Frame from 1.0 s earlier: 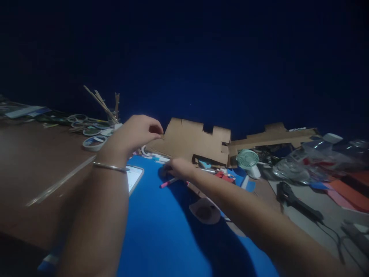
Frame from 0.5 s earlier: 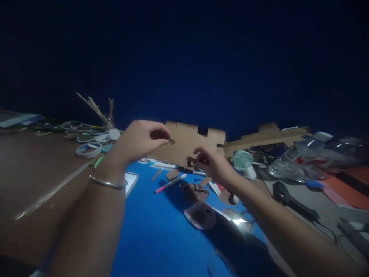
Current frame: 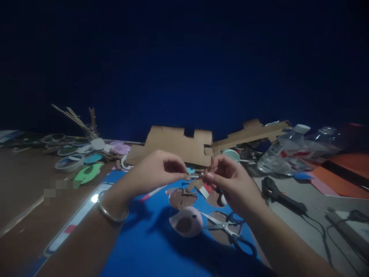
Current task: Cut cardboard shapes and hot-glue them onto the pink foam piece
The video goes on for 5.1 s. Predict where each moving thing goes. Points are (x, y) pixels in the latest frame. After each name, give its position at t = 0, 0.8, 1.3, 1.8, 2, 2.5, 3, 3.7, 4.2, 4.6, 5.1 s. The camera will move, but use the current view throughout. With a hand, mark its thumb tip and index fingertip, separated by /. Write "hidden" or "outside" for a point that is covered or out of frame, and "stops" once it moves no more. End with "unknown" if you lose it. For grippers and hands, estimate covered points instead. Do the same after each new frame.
small brown cardboard strip: (187, 177) (193, 185) (193, 185) (192, 180) (179, 170) (149, 148) (158, 152) (189, 170) (191, 171) (193, 161) (203, 168)
small brown cardboard strip: (201, 175) (196, 182) (196, 182) (195, 177) (182, 167) (151, 141) (159, 145) (191, 165) (192, 165) (192, 154) (201, 161)
thin brown cardboard strip: (142, 183) (142, 183) (142, 183) (142, 183) (142, 183) (155, 180) (170, 176) (204, 170) (204, 171) (206, 173) (208, 170)
left hand: (189, 176)/(189, 175) (195, 186)/(197, 186) (192, 185)/(196, 185) (190, 182)/(193, 180) (179, 168)/(181, 165) (148, 146)/(148, 147) (157, 148)/(156, 154) (191, 168)/(186, 174) (191, 167)/(187, 175) (191, 156)/(189, 162) (201, 167)/(200, 172)
right hand: (206, 172)/(215, 167) (194, 183)/(203, 186) (193, 183)/(203, 186) (198, 170)/(199, 175) (200, 168)/(199, 178) (144, 185)/(140, 187) (178, 178)/(176, 181) (207, 171)/(209, 167) (214, 172)/(210, 172) (208, 173)/(210, 173) (210, 173)/(219, 172)

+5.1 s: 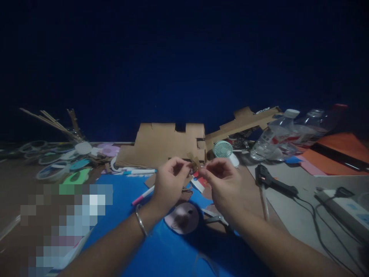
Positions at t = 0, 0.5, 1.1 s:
right hand: (200, 169)/(210, 167) (201, 169)/(210, 168) (202, 180)/(208, 162)

